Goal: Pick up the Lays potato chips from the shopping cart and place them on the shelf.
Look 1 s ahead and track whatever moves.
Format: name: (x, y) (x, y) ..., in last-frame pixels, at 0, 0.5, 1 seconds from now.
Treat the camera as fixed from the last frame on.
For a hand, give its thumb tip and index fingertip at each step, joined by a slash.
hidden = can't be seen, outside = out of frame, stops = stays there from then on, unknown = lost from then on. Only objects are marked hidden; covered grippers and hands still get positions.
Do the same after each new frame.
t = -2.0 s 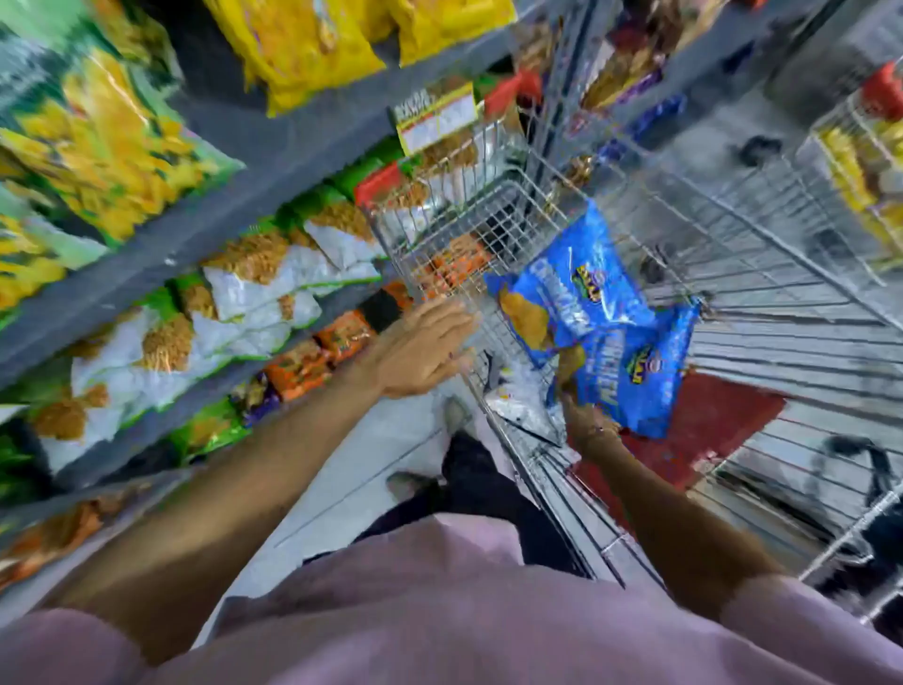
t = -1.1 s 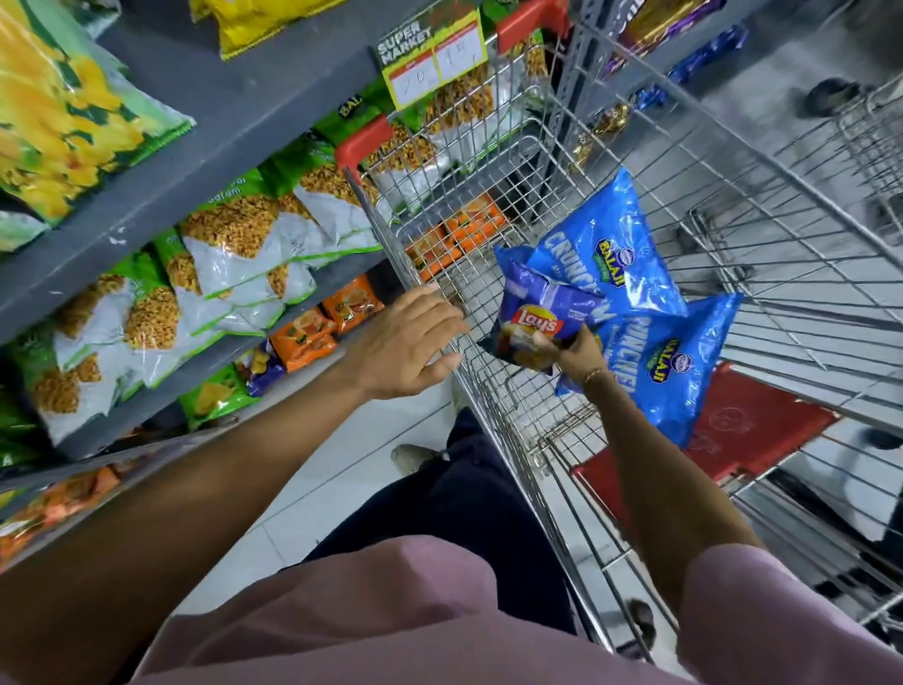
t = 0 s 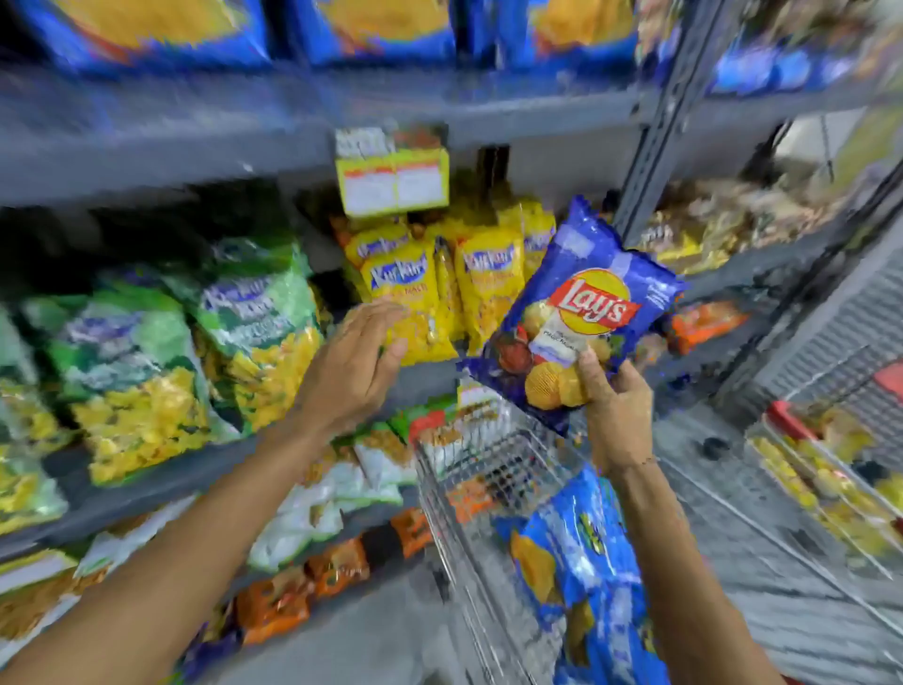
dark blue Lay's chip bag: (576, 316) outside outside
left hand: (402, 334)/(405, 315) outside outside
right hand: (575, 348)/(572, 342) outside outside

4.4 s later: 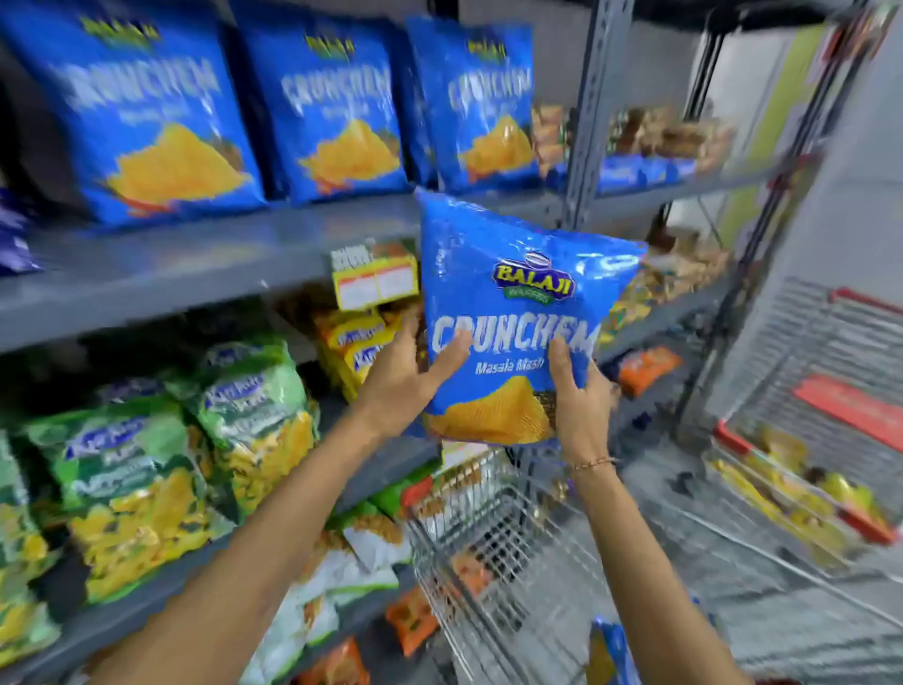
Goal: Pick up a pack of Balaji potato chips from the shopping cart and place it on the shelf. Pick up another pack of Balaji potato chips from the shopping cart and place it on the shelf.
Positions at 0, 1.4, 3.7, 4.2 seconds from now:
blue Balaji Crunchem chip bag: (514, 322) (173, 106) hidden hidden
blue Balaji Crunchem chip bag: (615, 655) hidden (634, 660) (577, 522)
left hand: (475, 339)/(458, 315) (176, 158)/(114, 142) (609, 631)/(612, 614) (547, 523)/(535, 508)
right hand: (550, 342)/(547, 353) (252, 101)/(257, 123) (608, 676)/outside (584, 563)/(608, 550)

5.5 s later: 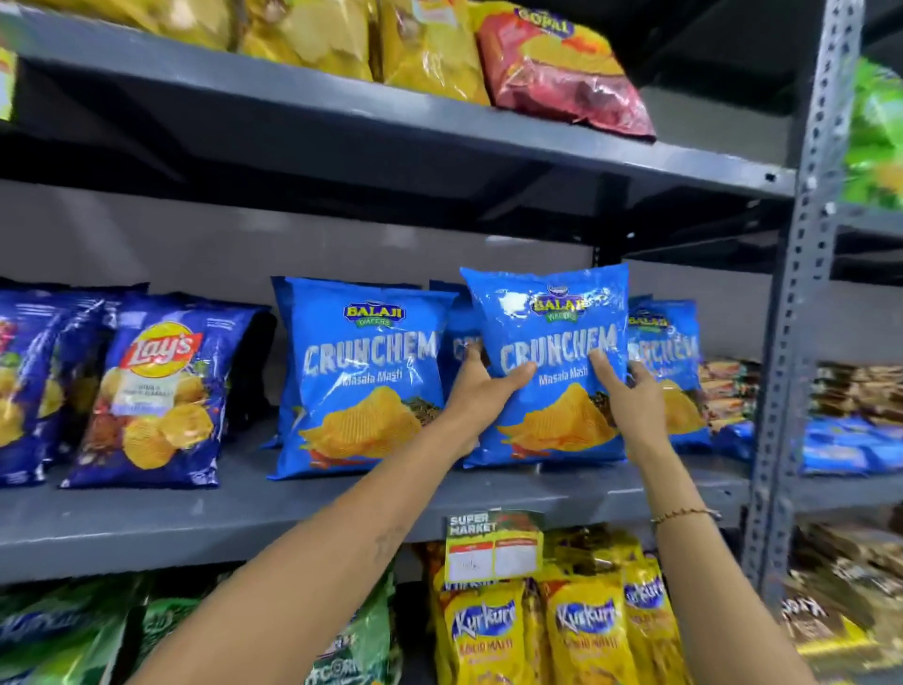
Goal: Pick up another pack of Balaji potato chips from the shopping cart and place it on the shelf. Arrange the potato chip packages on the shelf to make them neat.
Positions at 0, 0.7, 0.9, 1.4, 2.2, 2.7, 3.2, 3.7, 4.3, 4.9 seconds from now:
dark blue Lay's chip bag: (162, 391) (162, 391) (162, 391) (169, 383) (131, 379) (151, 378) stops
blue Balaji Crunchem chip bag: (367, 376) (367, 376) (367, 376) (367, 376) (367, 376) (357, 377) (323, 362) (345, 372) stops
blue Balaji Crunchem chip bag: (553, 364) (533, 376) (533, 376) (533, 376) (533, 376) (533, 376) (533, 376) (533, 376) (530, 379) (513, 369)
left hand: (534, 364)/(506, 347) (503, 386)/(488, 349) (387, 379)/(389, 363) (137, 451)/(70, 406) (103, 426)/(63, 370) (341, 446)/(304, 414) (317, 445)/(280, 392) (353, 409)/(326, 398) (529, 431)/(475, 414) (492, 427)/(455, 409)
right hand: (597, 350)/(621, 354) (589, 376)/(590, 363) (454, 359)/(455, 347) (147, 471)/(204, 431) (173, 436)/(226, 396) (393, 429)/(449, 401) (364, 433)/(418, 393) (439, 411)/(472, 379) (579, 418)/(605, 404) (545, 427)/(573, 405)

